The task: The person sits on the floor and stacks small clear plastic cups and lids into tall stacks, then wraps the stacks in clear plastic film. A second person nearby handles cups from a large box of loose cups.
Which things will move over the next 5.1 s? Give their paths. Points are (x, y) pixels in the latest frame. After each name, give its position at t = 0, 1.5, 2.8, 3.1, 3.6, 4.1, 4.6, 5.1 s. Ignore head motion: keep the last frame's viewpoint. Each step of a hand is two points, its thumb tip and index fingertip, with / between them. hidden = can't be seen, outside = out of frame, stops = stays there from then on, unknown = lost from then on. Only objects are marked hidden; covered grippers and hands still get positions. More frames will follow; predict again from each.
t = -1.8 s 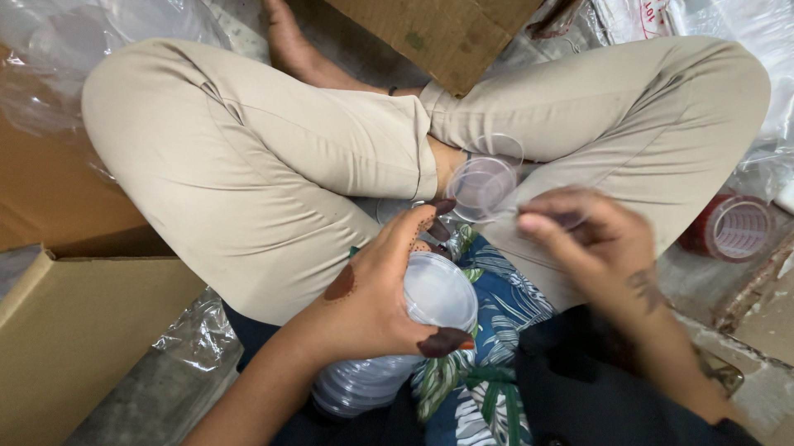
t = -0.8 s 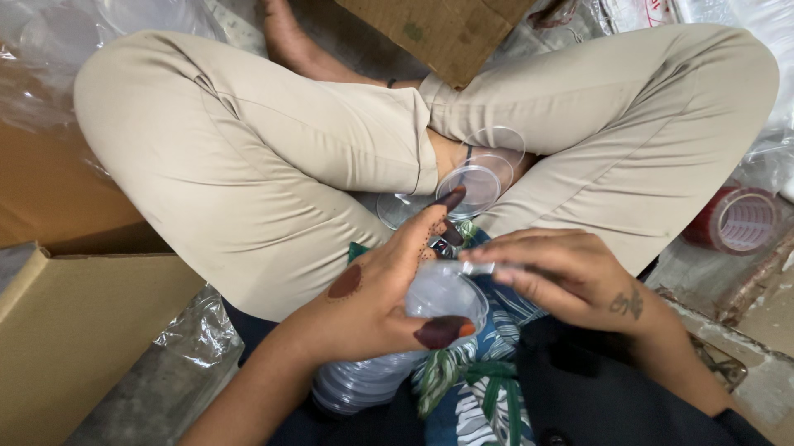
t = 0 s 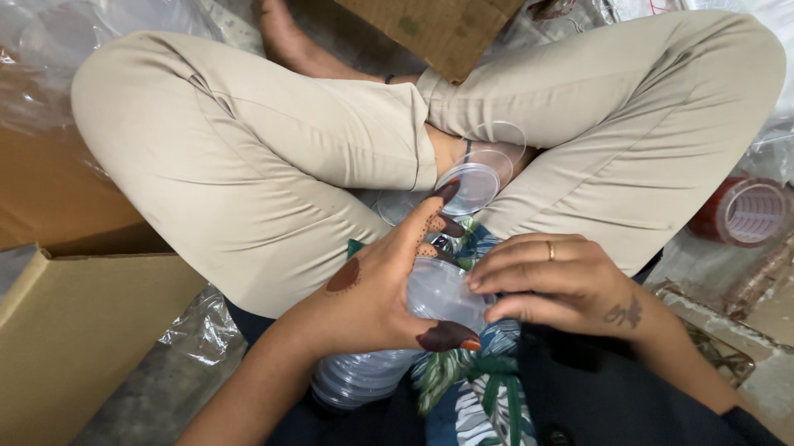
clear plastic lid: hidden hidden (472, 307) (504, 306) (473, 208) (473, 208) (473, 208) hidden
left hand: (461, 352)/(433, 198) (450, 348)/(407, 203) (470, 361)/(442, 219) (469, 356)/(443, 219) (471, 360)/(444, 210) (469, 349)/(444, 212) (462, 348)/(447, 211) (464, 342)/(438, 211)
right hand: (493, 325)/(480, 287) (477, 335)/(457, 299) (492, 364)/(463, 270) (507, 360)/(485, 261) (501, 349)/(444, 267) (483, 353)/(448, 270) (500, 309)/(472, 245) (495, 344)/(469, 294)

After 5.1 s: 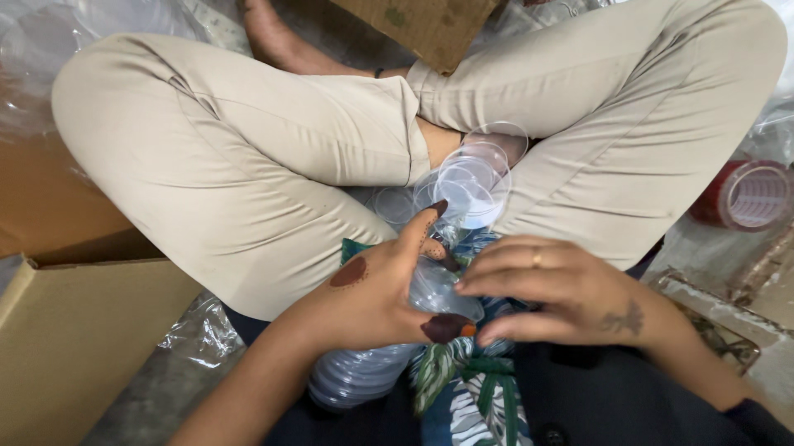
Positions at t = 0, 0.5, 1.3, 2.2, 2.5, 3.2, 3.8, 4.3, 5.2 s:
stack of clear plastic lids: (391, 337) (388, 336) (367, 336) (343, 311) (344, 304) (340, 299) stops
left hand: (461, 339)/(432, 205) (458, 335)/(424, 194) (378, 237)/(356, 178) (361, 320)/(304, 270) (382, 324)/(338, 255) (379, 313)/(336, 264) (381, 312)/(334, 265) (384, 309)/(336, 260) (374, 311)/(333, 262)
right hand: (492, 340)/(465, 289) (491, 323)/(465, 274) (426, 352)/(385, 279) (402, 329)/(364, 257) (425, 323)/(357, 255) (395, 287)/(368, 263) (398, 291)/(369, 246) (415, 226)/(403, 196) (394, 291)/(371, 246)

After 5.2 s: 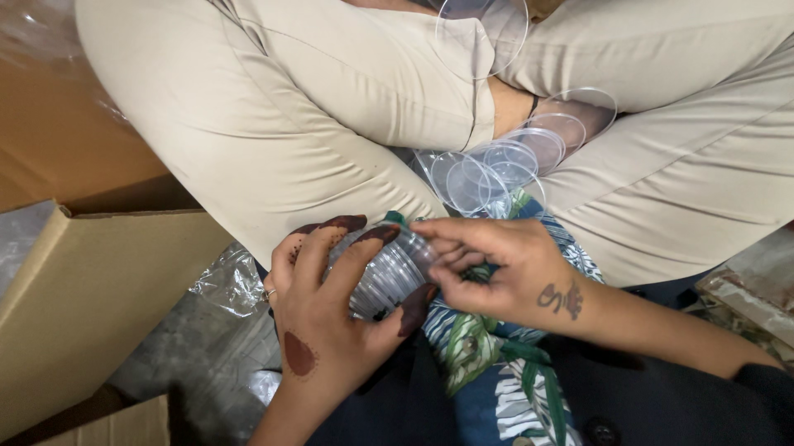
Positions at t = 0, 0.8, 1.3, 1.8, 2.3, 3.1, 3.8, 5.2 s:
stack of clear plastic lids: (382, 273) (374, 279) (369, 282) (365, 285) (365, 284) (369, 282) (368, 287) (358, 290)
clear plastic lid: hidden hidden hidden (416, 235) (463, 205) (482, 184) (482, 184) hidden
left hand: (419, 291)/(381, 236) (420, 289)/(381, 235) (416, 297)/(378, 239) (416, 291)/(367, 235) (420, 289)/(359, 240) (418, 294)/(365, 242) (411, 298)/(363, 241) (410, 298)/(354, 254)
right hand: (441, 272)/(422, 221) (434, 272)/(418, 231) (419, 298)/(411, 258) (442, 243)/(434, 218) (498, 206)/(493, 188) (425, 280)/(399, 244) (420, 281)/(401, 244) (405, 290)/(389, 261)

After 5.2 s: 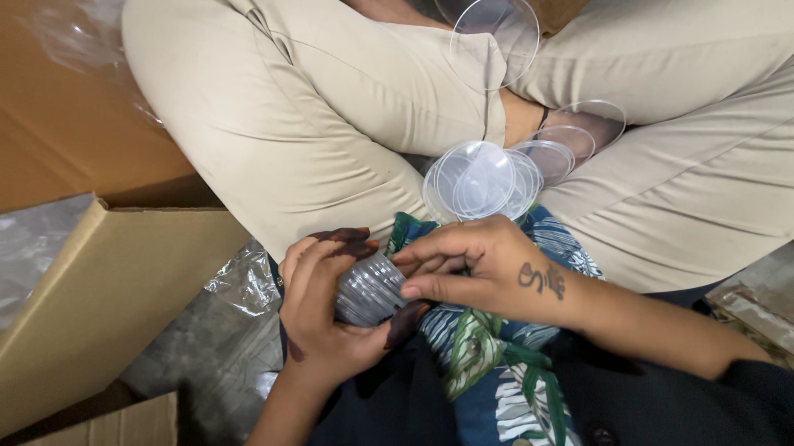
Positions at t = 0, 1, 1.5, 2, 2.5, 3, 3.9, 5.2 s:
stack of clear plastic lids: (368, 290) (369, 296) (370, 298) (358, 297) (357, 307) (388, 251) (485, 253) (483, 261)
left hand: (419, 300)/(367, 255) (414, 297)/(368, 255) (415, 298)/(366, 258) (412, 299)/(346, 260) (392, 307)/(337, 273) (354, 268)/(332, 219) (534, 298)/(489, 198) (527, 309)/(493, 205)
right hand: (414, 292)/(400, 263) (501, 191)/(500, 169) (488, 191)/(491, 170) (412, 263)/(390, 213) (419, 355)/(389, 279) (414, 295)/(402, 192) (536, 290)/(527, 202) (526, 278)/(518, 191)

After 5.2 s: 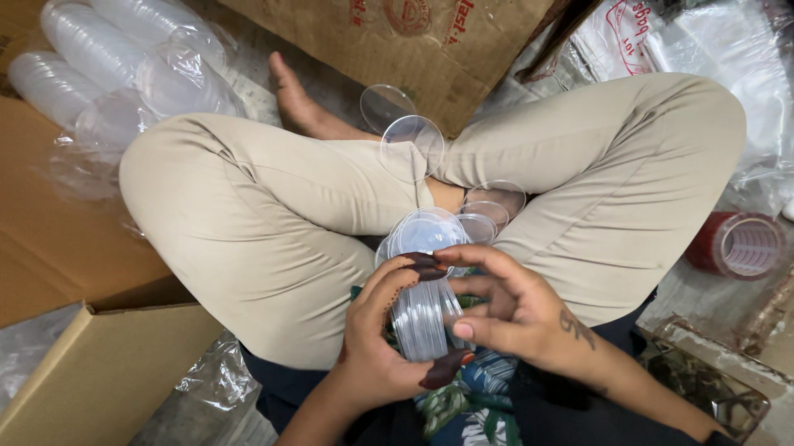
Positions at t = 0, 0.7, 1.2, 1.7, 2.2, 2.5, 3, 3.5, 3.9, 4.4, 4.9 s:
stack of clear plastic lids: (426, 317) (424, 318) (426, 311) (423, 321) (426, 313) (411, 308) (428, 323) (425, 315) (424, 311) (429, 316) (413, 306)
clear plastic lid: hidden (499, 290) (497, 280) (484, 218) (484, 218) hidden hidden hidden hidden hidden hidden
clear plastic lid: hidden hidden hidden (460, 333) (464, 316) (491, 269) (490, 217) (490, 217) (490, 217) hidden hidden
clear plastic lid: hidden hidden hidden hidden hidden hidden hidden (476, 315) (482, 311) (491, 217) hidden
left hand: (468, 354)/(421, 268) (464, 359)/(424, 272) (461, 354)/(428, 266) (464, 376)/(438, 270) (457, 356)/(425, 263) (450, 344)/(418, 258) (460, 375)/(430, 269) (459, 366)/(435, 264) (461, 362)/(431, 261) (464, 366)/(437, 264) (453, 344)/(425, 263)
right hand: (464, 327)/(448, 255) (529, 285)/(472, 256) (472, 295)/(469, 233) (469, 392)/(438, 307) (469, 373)/(456, 292) (486, 327)/(473, 245) (475, 363)/(441, 304) (480, 367)/(460, 287) (480, 369)/(459, 290) (469, 370)/(431, 300) (492, 343)/(466, 266)

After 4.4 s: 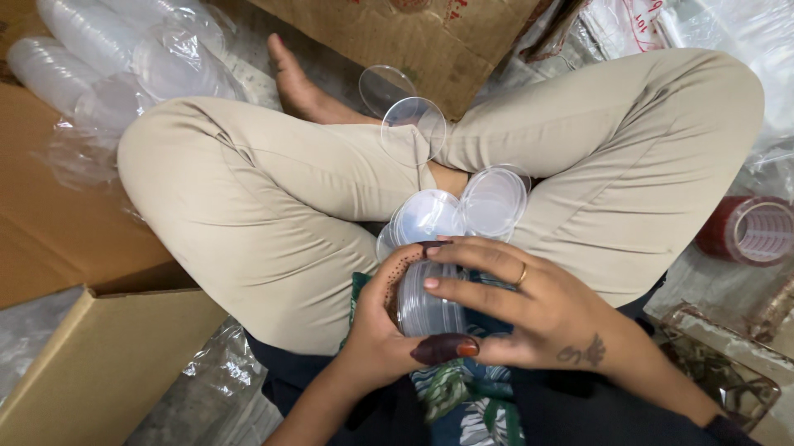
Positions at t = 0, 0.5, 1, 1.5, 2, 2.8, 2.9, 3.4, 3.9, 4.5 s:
stack of clear plastic lids: (429, 301) (414, 291) (424, 305) (418, 299) (411, 293) (410, 289) (419, 298) (433, 315) (425, 304) (437, 324)
clear plastic lid: hidden (490, 281) (490, 224) hidden hidden hidden hidden hidden hidden hidden
clear plastic lid: hidden hidden hidden (466, 307) (494, 271) (483, 261) hidden hidden hidden hidden
clear plastic lid: hidden hidden hidden hidden hidden hidden hidden (452, 318) (487, 309) (492, 229)
left hand: (464, 351)/(438, 249) (454, 328)/(426, 248) (451, 346)/(428, 251) (458, 344)/(441, 254) (458, 334)/(426, 244) (461, 326)/(436, 243) (465, 334)/(441, 245) (453, 362)/(454, 251) (456, 349)/(442, 247) (457, 374)/(461, 259)
right hand: (470, 354)/(430, 284) (493, 327)/(466, 249) (461, 351)/(429, 279) (473, 346)/(450, 269) (479, 304)/(466, 231) (469, 339)/(460, 221) (454, 369)/(426, 265) (470, 365)/(438, 286) (477, 347)/(462, 259) (472, 366)/(435, 291)

